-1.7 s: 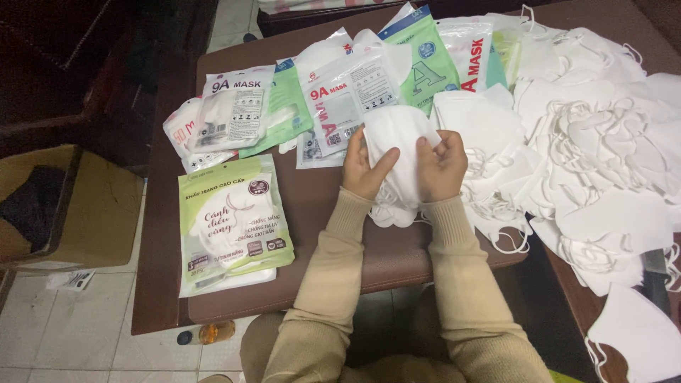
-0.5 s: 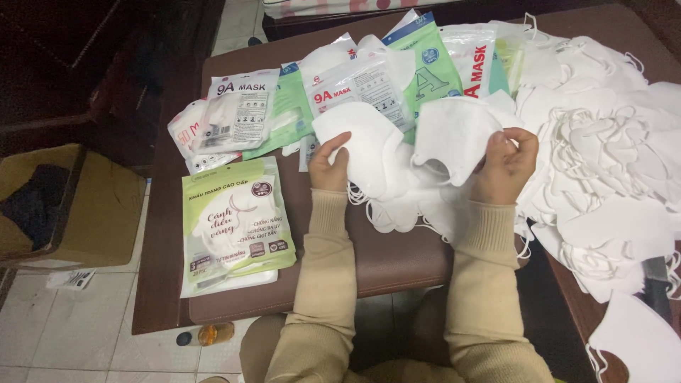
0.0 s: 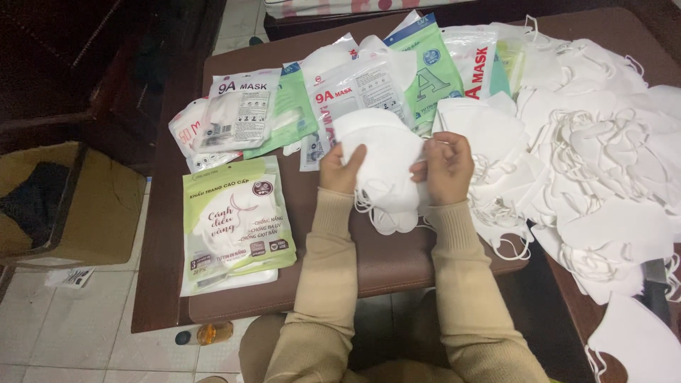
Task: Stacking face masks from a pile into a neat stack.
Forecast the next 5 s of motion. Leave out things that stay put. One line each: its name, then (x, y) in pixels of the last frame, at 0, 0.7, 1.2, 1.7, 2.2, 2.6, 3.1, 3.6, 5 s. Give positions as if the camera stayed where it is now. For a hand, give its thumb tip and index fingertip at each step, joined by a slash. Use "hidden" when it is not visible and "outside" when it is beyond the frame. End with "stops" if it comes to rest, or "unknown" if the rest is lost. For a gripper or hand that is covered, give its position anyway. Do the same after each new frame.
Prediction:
stack of white face masks: (379, 157) (346, 143) (366, 154) (353, 148) (355, 147) (373, 165) (351, 149) (355, 148) (393, 168)
white face mask: hidden (404, 169) (401, 164) (356, 144) hidden hidden hidden hidden hidden
white face mask: hidden hidden hidden (410, 176) (442, 157) (400, 171) (354, 143) hidden hidden
white face mask: hidden hidden hidden hidden hidden hidden (411, 172) (444, 140) hidden
left hand: (362, 146)/(360, 141) (325, 142)/(323, 131) (354, 140)/(363, 136) (329, 134)/(328, 134) (334, 141)/(292, 118) (368, 147)/(375, 142) (329, 139)/(327, 133) (332, 142)/(316, 122) (372, 152)/(365, 126)
right hand: (431, 142)/(437, 139) (423, 156)/(427, 154) (440, 141)/(447, 139) (412, 178)/(432, 161) (473, 136)/(479, 134) (431, 142)/(441, 139) (413, 168)/(432, 143) (483, 134)/(486, 130) (513, 134)/(511, 133)

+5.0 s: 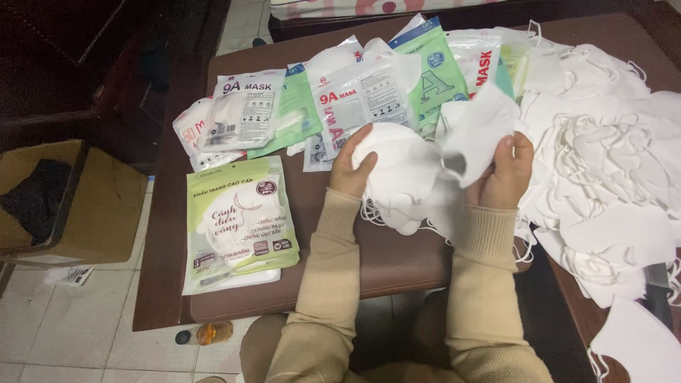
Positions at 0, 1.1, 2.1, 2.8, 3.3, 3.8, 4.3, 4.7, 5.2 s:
stack of white face masks: (396, 168) (354, 146) (358, 151) (403, 177) (408, 176) (404, 170) (400, 165) (401, 166) (395, 164)
white face mask: hidden (442, 156) (363, 148) hidden hidden hidden hidden hidden hidden
white face mask: hidden hidden (407, 187) (416, 169) (415, 173) hidden hidden hidden hidden
white face mask: hidden hidden hidden (479, 128) (484, 131) (493, 116) (401, 151) hidden hidden
white face mask: hidden hidden hidden hidden hidden hidden (477, 129) (479, 131) (394, 146)
left hand: (375, 152)/(368, 126) (322, 136)/(326, 132) (330, 135)/(334, 135) (379, 142)/(385, 148) (401, 153)/(397, 150) (375, 149)/(376, 135) (381, 151)/(349, 117) (379, 153)/(382, 140) (378, 147)/(374, 143)
right hand: (515, 136)/(513, 135) (471, 138)/(472, 138) (411, 177)/(418, 160) (444, 147)/(452, 142) (486, 151)/(534, 125) (517, 133)/(529, 133) (480, 136)/(503, 126) (498, 138)/(510, 130) (450, 140)/(460, 137)

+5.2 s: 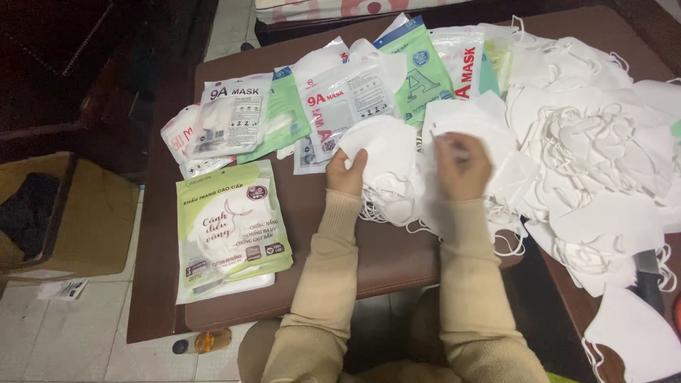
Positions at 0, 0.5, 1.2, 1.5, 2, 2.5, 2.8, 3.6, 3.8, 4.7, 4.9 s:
stack of white face masks: (383, 165) (387, 168) (387, 168) (391, 173) (389, 169) (393, 173) (391, 170) (396, 181) (396, 178) stops
white face mask: (466, 126) (466, 134) (454, 130) (391, 151) hidden hidden hidden hidden hidden hidden hidden
white face mask: hidden hidden hidden hidden (460, 149) (393, 158) (391, 157) hidden hidden hidden hidden
white face mask: hidden hidden hidden hidden hidden hidden (469, 137) (400, 160) (394, 167) hidden hidden
white face mask: hidden hidden hidden hidden hidden hidden hidden hidden (462, 125) (456, 133) (398, 154)
left hand: (365, 148)/(361, 144) (370, 156)/(374, 142) (373, 148)/(374, 140) (377, 151)/(374, 146) (374, 156)/(379, 143) (380, 149)/(380, 146) (377, 153)/(363, 127) (364, 154)/(374, 154) (381, 155)/(380, 153) (371, 151)/(371, 151) (366, 145)/(373, 146)
right hand: (436, 139)/(445, 136) (476, 156)/(491, 146) (478, 133)/(495, 128) (417, 144)/(444, 126) (490, 147)/(499, 144) (425, 141)/(433, 130) (475, 142)/(505, 124) (423, 147)/(431, 141) (420, 145)/(425, 140) (481, 131)/(489, 128) (430, 142)/(434, 137)

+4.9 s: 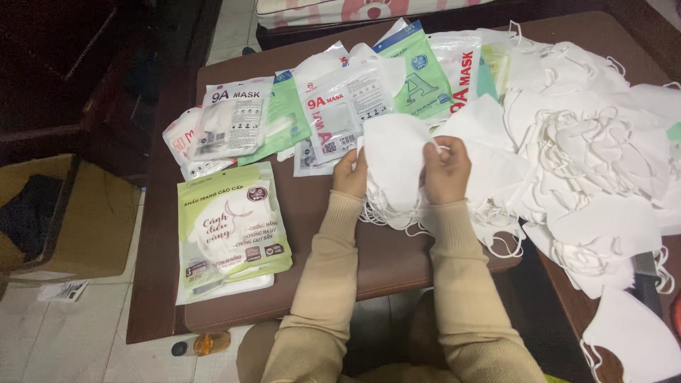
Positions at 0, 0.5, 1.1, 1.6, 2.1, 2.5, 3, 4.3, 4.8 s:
stack of white face masks: (392, 179) (388, 171) (389, 171) (388, 169) (387, 176) (390, 172) (389, 172) (392, 174) (362, 159)
white face mask: hidden hidden (458, 156) (457, 158) (389, 166) hidden hidden hidden hidden
white face mask: hidden hidden hidden hidden hidden (469, 159) (474, 148) (392, 159) hidden
left hand: (364, 148)/(372, 149) (351, 141)/(365, 145) (373, 151)/(374, 155) (372, 155)/(368, 152) (384, 162)/(351, 128) (375, 163)/(373, 139) (370, 162)/(375, 148) (392, 163)/(360, 125) (336, 148)/(311, 140)
right hand: (428, 145)/(431, 141) (422, 150)/(426, 145) (474, 168)/(486, 156) (494, 137)/(502, 137) (417, 153)/(422, 149) (481, 171)/(503, 155) (506, 139)/(516, 134) (417, 152)/(425, 152) (377, 181)/(407, 144)

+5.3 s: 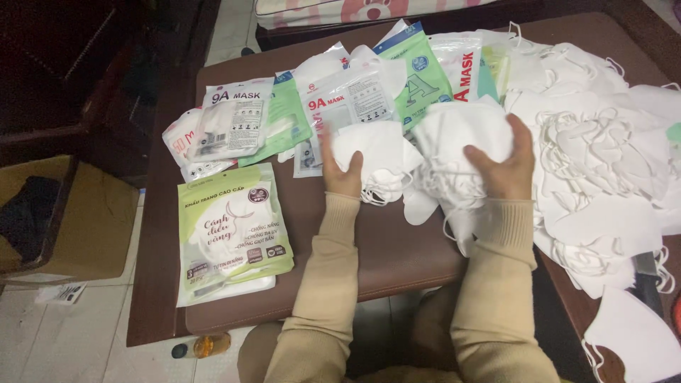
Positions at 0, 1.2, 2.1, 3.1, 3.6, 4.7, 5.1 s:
stack of white face masks: (372, 157) (380, 166) (398, 164) (403, 183) (400, 178) stops
bundle of white face masks: (464, 149) (483, 147) stops
white face mask: hidden hidden (511, 148) (404, 177) hidden hidden hidden
white face mask: hidden hidden hidden (497, 133) (527, 129) (399, 171) hidden
left hand: (360, 150)/(322, 127) (370, 151)/(364, 149) (385, 152)/(345, 117) (390, 162)/(387, 163) (385, 159)/(379, 158) stops
right hand: (466, 149)/(512, 114) (383, 164)/(415, 117) (544, 140)/(553, 140) (498, 151)/(547, 111) (538, 137)/(559, 132) (496, 141)/(530, 119) (502, 148)/(525, 136)

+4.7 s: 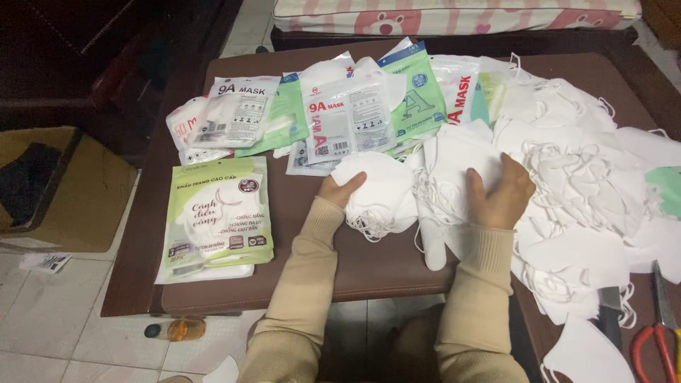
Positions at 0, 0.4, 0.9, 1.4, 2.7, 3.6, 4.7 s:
white face mask: (464, 160) (466, 161) (395, 178) (378, 188) hidden hidden hidden
white face mask: hidden hidden hidden (468, 157) (381, 178) hidden hidden
white face mask: hidden hidden hidden hidden (472, 157) (433, 169) (381, 188)
left hand: (367, 173)/(360, 171) (368, 174)/(362, 171) (363, 176)/(340, 141) (371, 176)/(366, 176) (359, 172)/(351, 158) (340, 161)/(351, 159) (358, 176)/(363, 164)
right hand: (471, 169)/(502, 152) (477, 176)/(498, 168) (420, 173)/(428, 169) (394, 180)/(407, 168) (403, 178)/(435, 154) (451, 176)/(465, 177) (479, 181)/(501, 171)

